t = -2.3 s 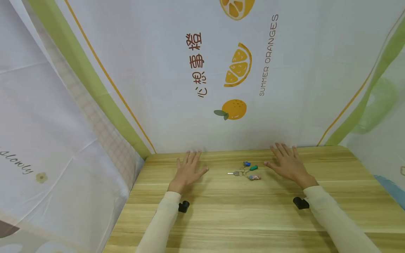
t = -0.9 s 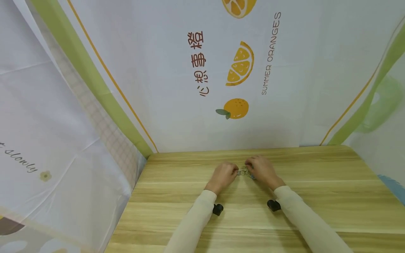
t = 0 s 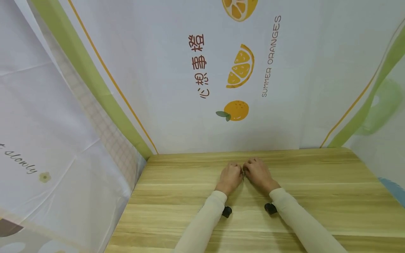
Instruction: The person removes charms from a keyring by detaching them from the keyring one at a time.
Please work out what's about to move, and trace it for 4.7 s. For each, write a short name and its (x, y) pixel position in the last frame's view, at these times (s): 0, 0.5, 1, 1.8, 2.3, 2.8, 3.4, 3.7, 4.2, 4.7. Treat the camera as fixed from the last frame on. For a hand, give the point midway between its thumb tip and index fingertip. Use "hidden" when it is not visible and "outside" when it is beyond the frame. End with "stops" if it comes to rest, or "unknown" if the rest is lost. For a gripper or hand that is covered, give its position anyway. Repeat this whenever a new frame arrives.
left hand: (237, 175) (237, 173) (236, 170) (238, 165) (241, 167) (236, 165) (238, 163) (238, 164) stops
right hand: (242, 170) (241, 170) (242, 168) (242, 164) (240, 163) (239, 163) (240, 162) (241, 164) (242, 165) (240, 168)

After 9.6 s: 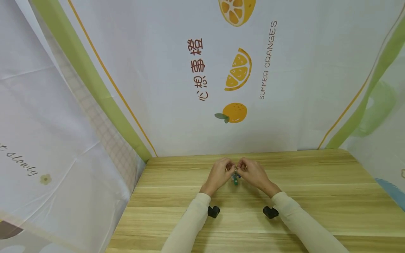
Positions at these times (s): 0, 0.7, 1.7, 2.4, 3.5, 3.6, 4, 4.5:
blue charm with small ring: (238, 176) (237, 177) (235, 176) (236, 174) (241, 171) (242, 170) (246, 169) (254, 167)
right hand: (235, 169) (235, 170) (234, 170) (235, 170) (240, 165) (241, 165) (247, 163) (255, 161)

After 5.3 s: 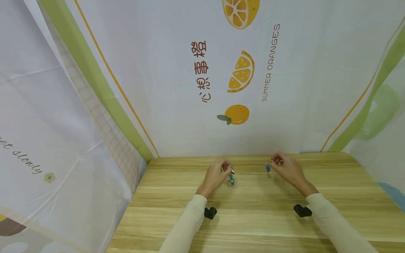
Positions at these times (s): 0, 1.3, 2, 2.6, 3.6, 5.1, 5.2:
blue charm with small ring: (268, 169) (280, 172) (284, 172) stops
right hand: (269, 162) (280, 165) (287, 166) (293, 170) (287, 169) (234, 174) (234, 174)

